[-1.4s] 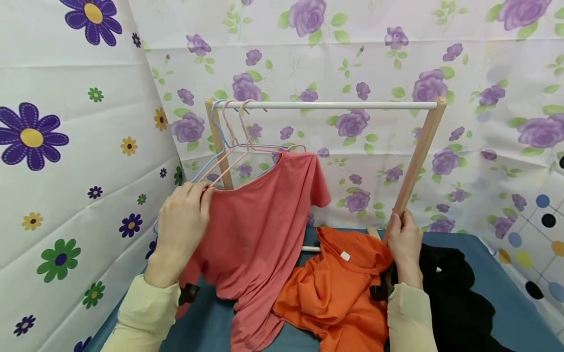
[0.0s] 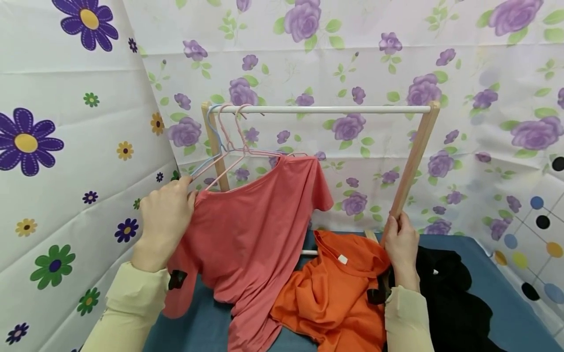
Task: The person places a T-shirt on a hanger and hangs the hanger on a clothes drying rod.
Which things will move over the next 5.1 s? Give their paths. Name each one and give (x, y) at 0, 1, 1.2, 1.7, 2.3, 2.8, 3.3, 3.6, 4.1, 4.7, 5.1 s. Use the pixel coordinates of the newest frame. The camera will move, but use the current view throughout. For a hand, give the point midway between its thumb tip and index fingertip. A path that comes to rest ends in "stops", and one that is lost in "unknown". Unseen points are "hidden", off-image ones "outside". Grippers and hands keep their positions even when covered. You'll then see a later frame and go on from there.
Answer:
pink hanger: (228, 157) (235, 158) (232, 158) (234, 162) (234, 162) (227, 162) (226, 161) (228, 161) (235, 162) (244, 163) (226, 163)
left hand: (193, 187) (192, 194) (191, 196) (195, 193) (197, 189) (190, 187) (187, 187) (187, 187) (189, 186) (197, 184) (181, 189)

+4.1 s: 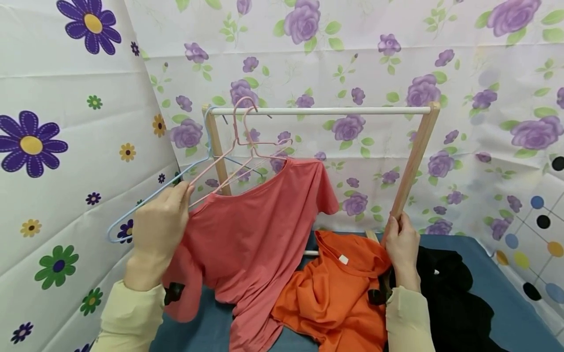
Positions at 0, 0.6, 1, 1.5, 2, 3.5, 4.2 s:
pink hanger: (235, 162) (245, 163) (226, 164) (200, 176) (184, 192) (128, 204) (135, 199)
left hand: (190, 187) (199, 184) (182, 189) (160, 211) (152, 228) (99, 242) (103, 240)
right hand: (387, 213) (386, 213) (387, 212) (387, 213) (386, 213) (388, 215) (390, 226)

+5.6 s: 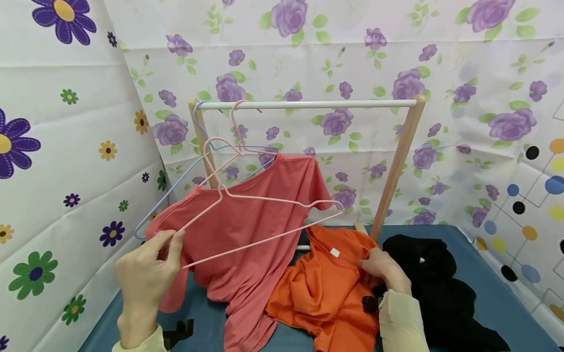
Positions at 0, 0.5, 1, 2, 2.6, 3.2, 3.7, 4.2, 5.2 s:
pink hanger: (227, 217) (240, 220) (251, 223) (278, 216) (278, 213) (289, 214) (290, 215) (289, 213) (286, 210)
orange T-shirt: (328, 286) (328, 286) (331, 284) (338, 277) (339, 271) (342, 270) (343, 271) (343, 272) (343, 279)
left hand: (181, 234) (193, 235) (203, 236) (233, 227) (233, 224) (242, 225) (243, 225) stops
right hand: (356, 265) (357, 258) (359, 237) (370, 216) (376, 206) (382, 206) (385, 205) (380, 206) (385, 231)

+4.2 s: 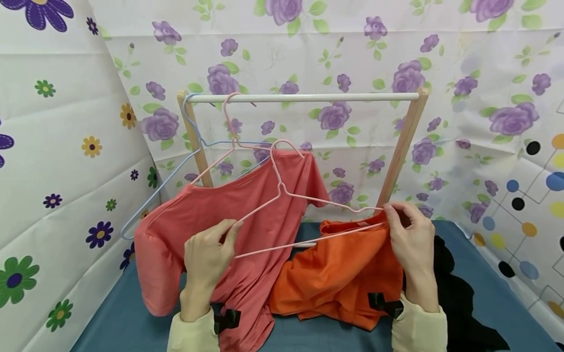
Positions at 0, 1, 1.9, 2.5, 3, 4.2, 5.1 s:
pink hanger: (285, 212) (282, 209) (287, 217) (300, 222) (308, 226) stops
left hand: (240, 223) (238, 221) (240, 223) (253, 227) stops
right hand: (379, 205) (384, 229) (392, 262) (395, 227) (389, 226) (383, 227) (370, 235)

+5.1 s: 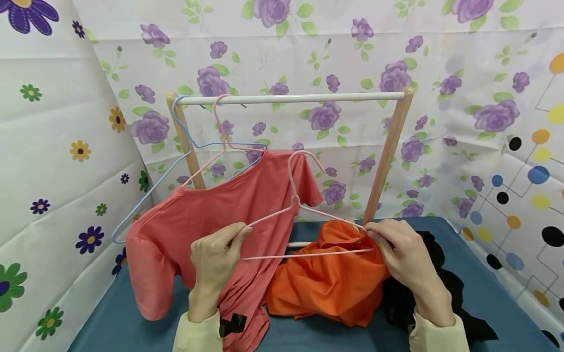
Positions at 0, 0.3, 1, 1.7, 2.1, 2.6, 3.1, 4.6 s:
pink hanger: (298, 224) (303, 223) (312, 224) (321, 226) (323, 226) (334, 229) (344, 230) (363, 240)
orange T-shirt: (332, 275) (333, 275) (336, 274) (340, 273) (344, 271) (342, 271) (345, 271) (346, 275)
left hand: (247, 228) (253, 228) (263, 229) (272, 232) (274, 233) (283, 235) (286, 235) (312, 250)
right hand: (361, 232) (360, 228) (356, 222) (339, 217) (335, 216) (325, 218) (332, 219) (347, 227)

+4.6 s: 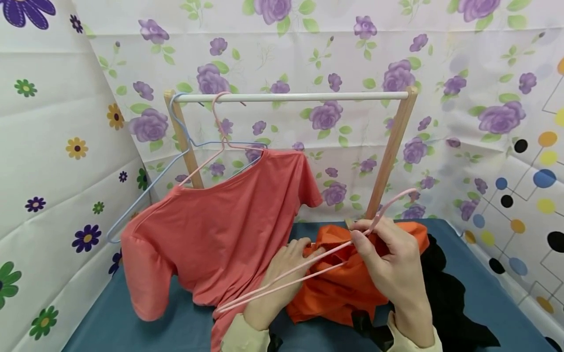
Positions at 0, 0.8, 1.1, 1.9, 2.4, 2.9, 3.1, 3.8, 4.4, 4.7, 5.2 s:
pink hanger: (363, 243) (397, 233) (400, 230) (399, 230) (393, 228) (385, 232) (376, 234) (352, 238) (335, 242) (335, 243) (329, 239)
orange T-shirt: (345, 278) (359, 276) (362, 274) (363, 274) (363, 274) (358, 281) (355, 284) (344, 284) (337, 286) stops
left hand: (312, 252) (290, 236) (281, 234) (265, 229) (272, 235) (292, 236) (292, 239) (289, 243) (295, 246) (295, 246) (288, 243)
right hand: (347, 230) (383, 218) (389, 215) (385, 220) (380, 221) (369, 226) (360, 227) (337, 232) (320, 239) (322, 241) (333, 237)

